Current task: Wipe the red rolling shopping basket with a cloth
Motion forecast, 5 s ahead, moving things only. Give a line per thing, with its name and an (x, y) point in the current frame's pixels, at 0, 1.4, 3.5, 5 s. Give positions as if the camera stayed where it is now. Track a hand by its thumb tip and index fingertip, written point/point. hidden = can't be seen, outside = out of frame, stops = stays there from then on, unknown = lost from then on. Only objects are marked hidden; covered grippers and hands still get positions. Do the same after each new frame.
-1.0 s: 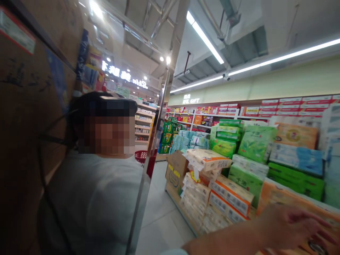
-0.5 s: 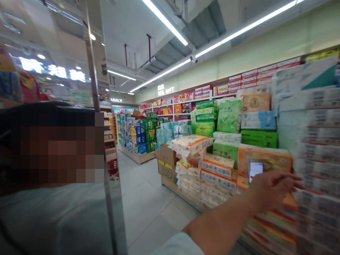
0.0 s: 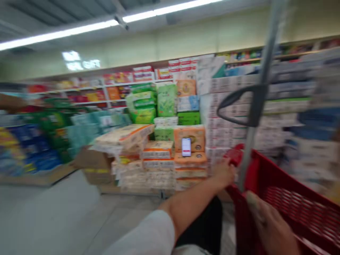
red rolling shopping basket: (290, 202) (335, 204) (333, 225) (337, 226)
crumpled off-white cloth: (254, 205) (260, 175) (275, 180) (288, 186)
left hand: (237, 165)/(244, 177) (258, 152)/(255, 144) (264, 155)/(265, 151) (264, 156)/(265, 152)
right hand: (245, 206)/(242, 195) (265, 177)/(261, 169) (278, 183)/(273, 182) (293, 182)/(288, 176)

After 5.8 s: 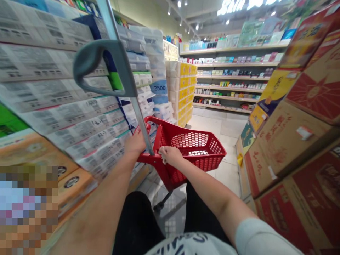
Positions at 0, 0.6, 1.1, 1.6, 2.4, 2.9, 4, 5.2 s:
crumpled off-white cloth: (162, 153) (164, 159) (157, 159) (158, 158) (171, 154) (171, 157) (174, 156) (181, 158)
left hand: (147, 137)/(144, 134) (147, 137)/(145, 133) (144, 135)/(144, 130) (145, 143)/(145, 149) (147, 142)/(146, 146) (143, 139)/(143, 135) (164, 150)/(163, 153) (165, 151)/(164, 155)
right hand: (160, 152)/(161, 157) (163, 157)/(162, 152) (156, 156)/(155, 152) (159, 155)/(160, 156) (172, 154)/(171, 155) (174, 155)/(171, 151) (177, 155)/(174, 150) (185, 156)/(181, 155)

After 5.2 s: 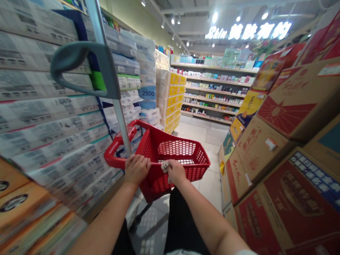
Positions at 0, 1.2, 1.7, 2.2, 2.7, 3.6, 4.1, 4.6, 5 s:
red rolling shopping basket: (167, 161) (167, 159) (166, 158) (165, 159) (163, 156) (164, 158) (164, 157) (165, 156) (163, 154)
crumpled off-white cloth: (165, 167) (167, 164) (170, 164) (169, 168) (170, 164) (172, 166) (174, 165) (178, 162) (179, 162)
left hand: (149, 160)/(147, 164) (158, 156)/(152, 160) (156, 159)/(151, 161) (155, 158)/(150, 160) (154, 158)/(148, 159) (158, 158)/(153, 160) (158, 158)/(153, 160) (159, 158)/(156, 160) (159, 155)/(156, 158)
right hand: (170, 164)/(166, 164) (170, 163)/(167, 162) (172, 165)/(169, 161) (174, 166)/(170, 159) (172, 163)/(169, 161) (175, 164)/(171, 158) (177, 164)/(173, 161) (181, 160)/(178, 159) (182, 161)/(177, 157)

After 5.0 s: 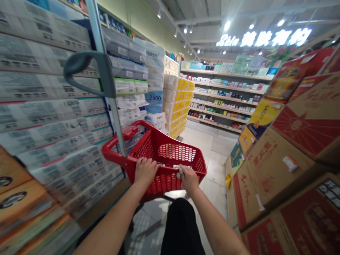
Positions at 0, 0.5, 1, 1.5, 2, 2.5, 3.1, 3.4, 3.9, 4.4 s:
red rolling shopping basket: (164, 163) (164, 161) (169, 162) (169, 161) (162, 166) (160, 163) (154, 164) (154, 162) (156, 164) (157, 166)
crumpled off-white cloth: (180, 174) (176, 171) (181, 174) (179, 169) (161, 179) (164, 180) (157, 192) (162, 190) (164, 187) (167, 189)
left hand: (159, 164)/(155, 167) (156, 163)/(152, 165) (160, 163)/(158, 166) (160, 156)/(158, 158) (145, 159)/(145, 159) (145, 158)/(145, 157) (156, 163)/(154, 167) (156, 165)/(153, 170) stops
right hand: (183, 173)/(178, 167) (180, 167)/(177, 166) (185, 172)/(182, 169) (182, 168)/(180, 166) (164, 177)/(159, 174) (168, 179)/(164, 175) (165, 191)/(156, 188) (165, 192)/(161, 186) (168, 186)/(163, 180) (170, 185)/(167, 179)

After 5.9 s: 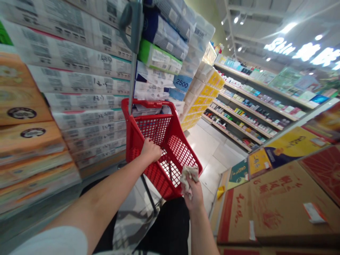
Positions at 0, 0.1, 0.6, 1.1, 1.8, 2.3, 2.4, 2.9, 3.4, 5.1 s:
red rolling shopping basket: (163, 152) (162, 151) (162, 151) (162, 151) (165, 151) (172, 147) (171, 145) (164, 146) (159, 147) (158, 145)
crumpled off-white cloth: (188, 178) (173, 180) (159, 168) (153, 161) (170, 163) (187, 153) (186, 152) (173, 154) (169, 157) (172, 155)
left hand: (161, 149)/(157, 153) (162, 149)/(157, 153) (164, 148)/(160, 152) (156, 139)/(150, 142) (165, 153)/(162, 153) (180, 152)/(173, 152) (179, 153)/(170, 152) (172, 154)/(166, 152) (169, 155)/(160, 154) (169, 157)/(159, 155)
right hand: (183, 175)/(183, 169) (172, 181)/(173, 172) (163, 169)/(162, 160) (157, 167)/(155, 154) (174, 166)/(172, 158) (189, 153)/(185, 156) (189, 154)/(185, 154) (176, 157)/(175, 151) (170, 161)/(170, 155) (172, 160)/(173, 162)

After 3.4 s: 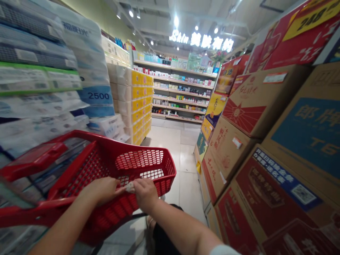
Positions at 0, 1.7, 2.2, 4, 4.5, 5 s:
red rolling shopping basket: (109, 188) (106, 187) (112, 187) (116, 186) (120, 185) (121, 186)
crumpled off-white cloth: (130, 187) (133, 181) (135, 187) (133, 180) (121, 192) (105, 194)
left hand: (128, 186)/(117, 193) (128, 188)/(116, 195) (127, 191)/(115, 195) (135, 192)/(140, 173) (118, 199)/(124, 186) (108, 202)/(116, 190)
right hand: (134, 189)/(130, 183) (136, 186)/(139, 187) (139, 187)/(138, 184) unknown

